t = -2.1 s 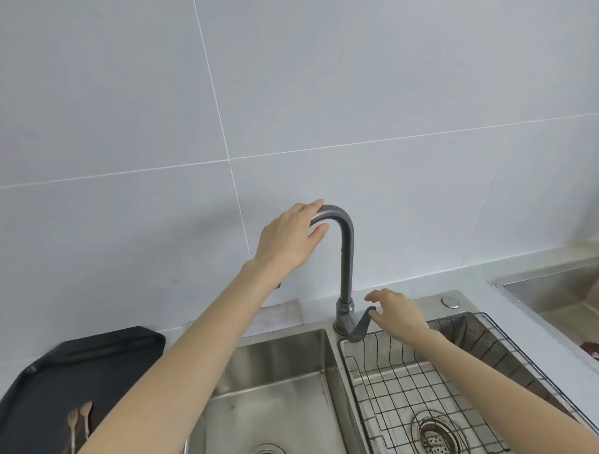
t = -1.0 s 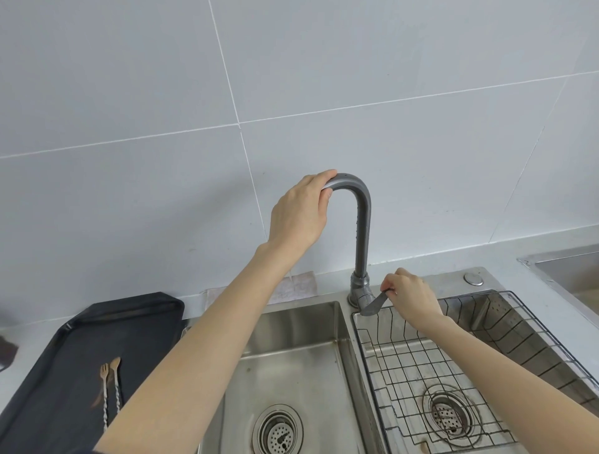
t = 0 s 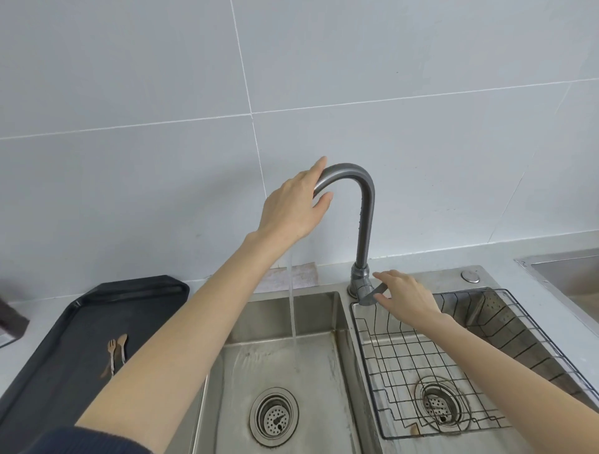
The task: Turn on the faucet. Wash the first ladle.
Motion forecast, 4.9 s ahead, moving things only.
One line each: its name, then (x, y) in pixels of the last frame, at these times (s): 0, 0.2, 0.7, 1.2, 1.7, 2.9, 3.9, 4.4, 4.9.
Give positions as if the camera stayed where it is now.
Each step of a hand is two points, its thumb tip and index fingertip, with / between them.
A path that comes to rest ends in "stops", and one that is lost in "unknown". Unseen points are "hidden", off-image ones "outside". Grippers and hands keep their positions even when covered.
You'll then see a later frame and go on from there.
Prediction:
twisted metal bar spoon with fork end: (124, 356) (124, 356) (124, 356) (124, 356) (124, 356) (177, 361) (264, 362) (268, 356) (269, 352)
left hand: (325, 188)/(320, 150) (300, 223)/(274, 176) (228, 326)/(204, 280) (161, 374)/(145, 338) (125, 397)/(122, 396) (178, 375)/(184, 376) (250, 383)/(264, 381) (257, 378)/(268, 378) (258, 371)/(267, 373)
right hand: (375, 290)/(372, 269) (353, 314)/(354, 274) (280, 357)/(282, 308) (214, 370)/(222, 334) (149, 403)/(151, 402) (175, 411)/(183, 411) (281, 310)/(281, 310) (284, 298)/(282, 296) (293, 284)/(289, 282)

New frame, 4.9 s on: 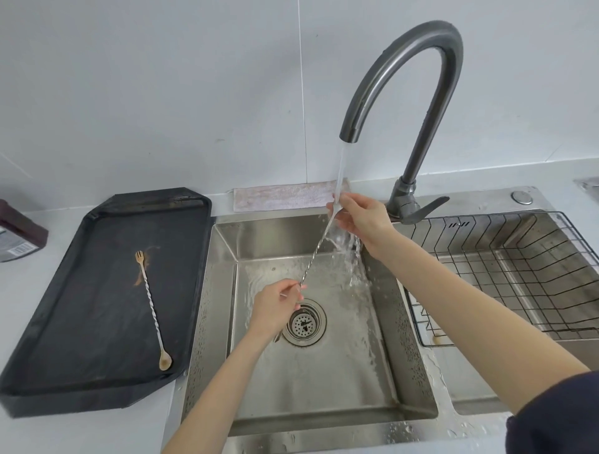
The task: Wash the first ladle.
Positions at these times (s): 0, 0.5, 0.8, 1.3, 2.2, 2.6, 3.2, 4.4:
twisted metal bar spoon with fork end: (309, 267) (308, 262) (313, 264) (329, 266) (349, 251) (352, 248) (356, 239) (353, 233)
left hand: (298, 285)/(307, 287) (307, 277)/(315, 278) (311, 273)/(321, 271) (333, 271)/(344, 281) (335, 230)/(351, 223) (352, 216)/(355, 212) (346, 201)/(344, 207) (347, 178)/(356, 177)
right hand: (339, 197)/(332, 196) (326, 192)/(325, 183) (335, 178)/(330, 178) (334, 210)/(339, 185) (340, 271)/(338, 280) (344, 279)/(336, 277) (352, 275)/(341, 269) (344, 269)/(340, 266)

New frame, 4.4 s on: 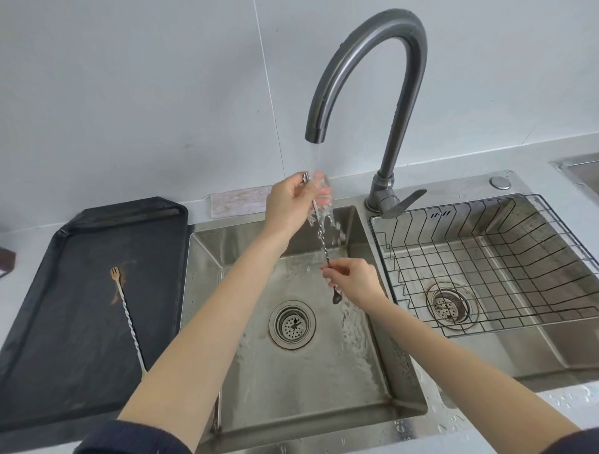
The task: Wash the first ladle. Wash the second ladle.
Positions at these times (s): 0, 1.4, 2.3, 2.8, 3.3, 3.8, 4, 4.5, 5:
twisted metal bar spoon with fork end: (323, 240) (309, 220) (297, 271) (299, 310) (299, 318) (298, 318) (297, 319) (296, 327) (296, 327)
left hand: (319, 178)/(328, 177) (308, 187)/(317, 184) (267, 246)/(269, 246) (269, 307)/(274, 302) (268, 319)/(272, 315) (263, 316)/(271, 317) (263, 313)/(266, 320) (211, 295)/(217, 289) (130, 314)/(134, 312)
right hand: (326, 270)/(323, 267) (311, 245)/(302, 246) (327, 293)/(325, 293) (333, 313)/(332, 313) (334, 316)/(333, 318) (324, 319)/(324, 316) (312, 323)/(316, 314) (270, 322)/(268, 301) (158, 336)/(165, 335)

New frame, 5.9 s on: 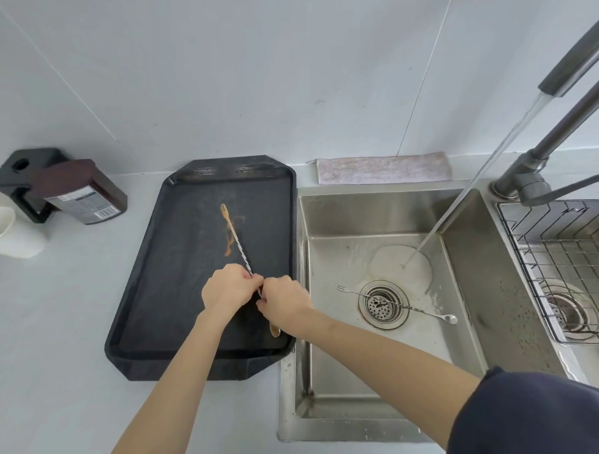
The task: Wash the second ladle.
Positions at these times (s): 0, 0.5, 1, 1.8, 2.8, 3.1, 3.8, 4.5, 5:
twisted metal bar spoon with fork end: (250, 271) (298, 240) (386, 244) (421, 252) (431, 249) (431, 249) (428, 255) (458, 229) (454, 232)
left hand: (257, 272)/(253, 288) (307, 250)/(305, 254) (395, 267)/(391, 268) (424, 268)/(425, 272) (423, 264)/(434, 266) (425, 263)/(435, 268) (461, 237)/(480, 233) (488, 202)/(485, 207) (483, 184)/(486, 191)
right hand: (262, 294)/(267, 292) (301, 281)/(309, 287) (418, 219)/(401, 216) (461, 191)/(463, 187) (471, 166)/(483, 172) (473, 170)/(460, 173) (460, 230)/(445, 223) (465, 271)/(448, 258) (465, 273)/(454, 268)

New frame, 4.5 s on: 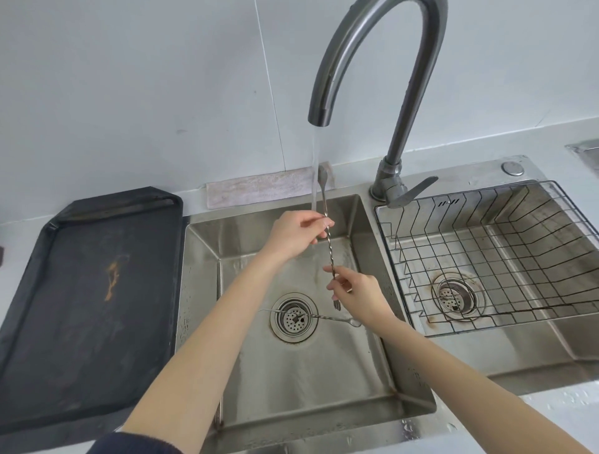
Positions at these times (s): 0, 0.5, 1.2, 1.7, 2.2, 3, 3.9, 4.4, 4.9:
twisted metal bar spoon with fork end: (329, 240) (325, 244) (326, 242) (327, 241) (328, 240) (311, 214) (280, 265) (293, 326) (295, 335)
left hand: (329, 217)/(335, 221) (320, 201)/(330, 206) (330, 184)/(328, 194) (331, 183)/(339, 184) (328, 183)/(333, 179) (302, 159)/(315, 161) (242, 267)/(245, 268) (257, 330)/(260, 326) (254, 337)/(253, 330)
right hand: (336, 281)/(323, 269) (335, 284)/(328, 279) (336, 278)/(324, 278) (336, 278)/(326, 278) (332, 277)/(326, 277) (319, 244)/(318, 243) (319, 259)/(311, 259) (330, 314)/(325, 316) (332, 326)/(327, 327)

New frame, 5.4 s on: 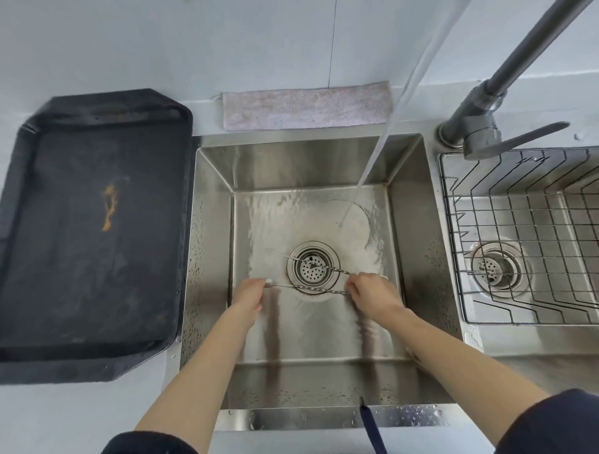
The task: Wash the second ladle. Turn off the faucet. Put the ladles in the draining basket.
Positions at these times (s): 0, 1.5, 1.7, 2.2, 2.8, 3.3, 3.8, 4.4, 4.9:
twisted metal bar spoon with fork end: (314, 289) (327, 290) stops
left hand: (265, 285)/(271, 284) outside outside outside outside (502, 100)/(483, 72) (338, 209)/(336, 192) (295, 269)/(294, 270) (307, 282)/(313, 296)
right hand: (356, 283)/(350, 283) (554, 123)/(546, 110) (547, 124)/(542, 122) (538, 107)/(538, 108) (538, 109)/(532, 108) (510, 132)/(504, 96) (392, 214)/(380, 186) (357, 254)/(349, 248) (348, 269)/(346, 265)

